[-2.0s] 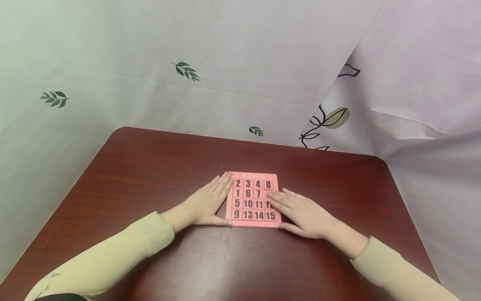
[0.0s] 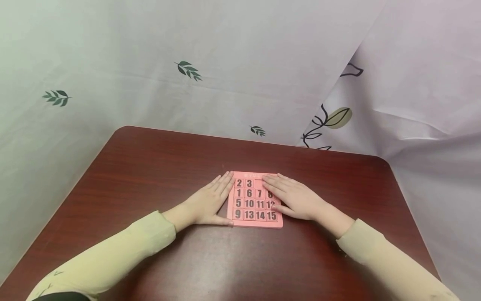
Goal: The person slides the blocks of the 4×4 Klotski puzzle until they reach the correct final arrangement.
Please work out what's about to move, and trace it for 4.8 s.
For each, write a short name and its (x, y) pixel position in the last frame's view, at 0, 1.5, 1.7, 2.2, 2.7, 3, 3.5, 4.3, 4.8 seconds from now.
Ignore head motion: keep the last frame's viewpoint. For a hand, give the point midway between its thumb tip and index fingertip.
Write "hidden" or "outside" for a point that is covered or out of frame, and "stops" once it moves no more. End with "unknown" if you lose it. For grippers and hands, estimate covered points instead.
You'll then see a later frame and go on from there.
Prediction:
pink number 2 tile: (239, 183) (240, 183) (249, 183) hidden hidden hidden (249, 183) stops
pink number 1 tile: (239, 193) (239, 193) (239, 193) (239, 193) (239, 184) stops
pink number 5 tile: (238, 203) (238, 203) (238, 203) (238, 203) (238, 203) (238, 203) (239, 200) (239, 193) (239, 193)
pink number 9 tile: (238, 214) (238, 214) (238, 214) (238, 214) (238, 214) (238, 214) (238, 214) (239, 213) (238, 203)
right hand: (263, 197) (239, 196) (244, 197) (244, 203) (239, 199) (239, 201) (240, 217) (238, 233) (238, 219)

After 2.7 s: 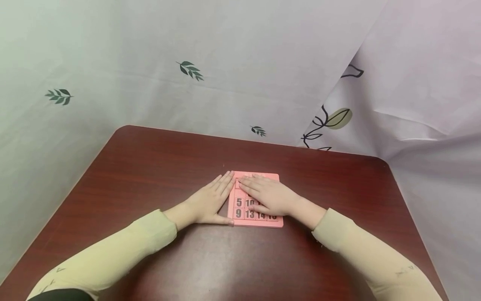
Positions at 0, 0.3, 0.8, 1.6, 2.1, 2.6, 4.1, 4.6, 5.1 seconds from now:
pink number 5 tile: (239, 202) (239, 202) (240, 199) (240, 192) stops
pink number 9 tile: (238, 213) (238, 213) (238, 213) (239, 212) (239, 202) stops
pink number 14 tile: (261, 216) (261, 216) hidden hidden hidden hidden (255, 214) (250, 214) (250, 214)
right hand: (240, 198) (240, 200) (240, 216) (239, 232) (239, 218) (255, 226) (261, 233) (266, 232) (276, 233)

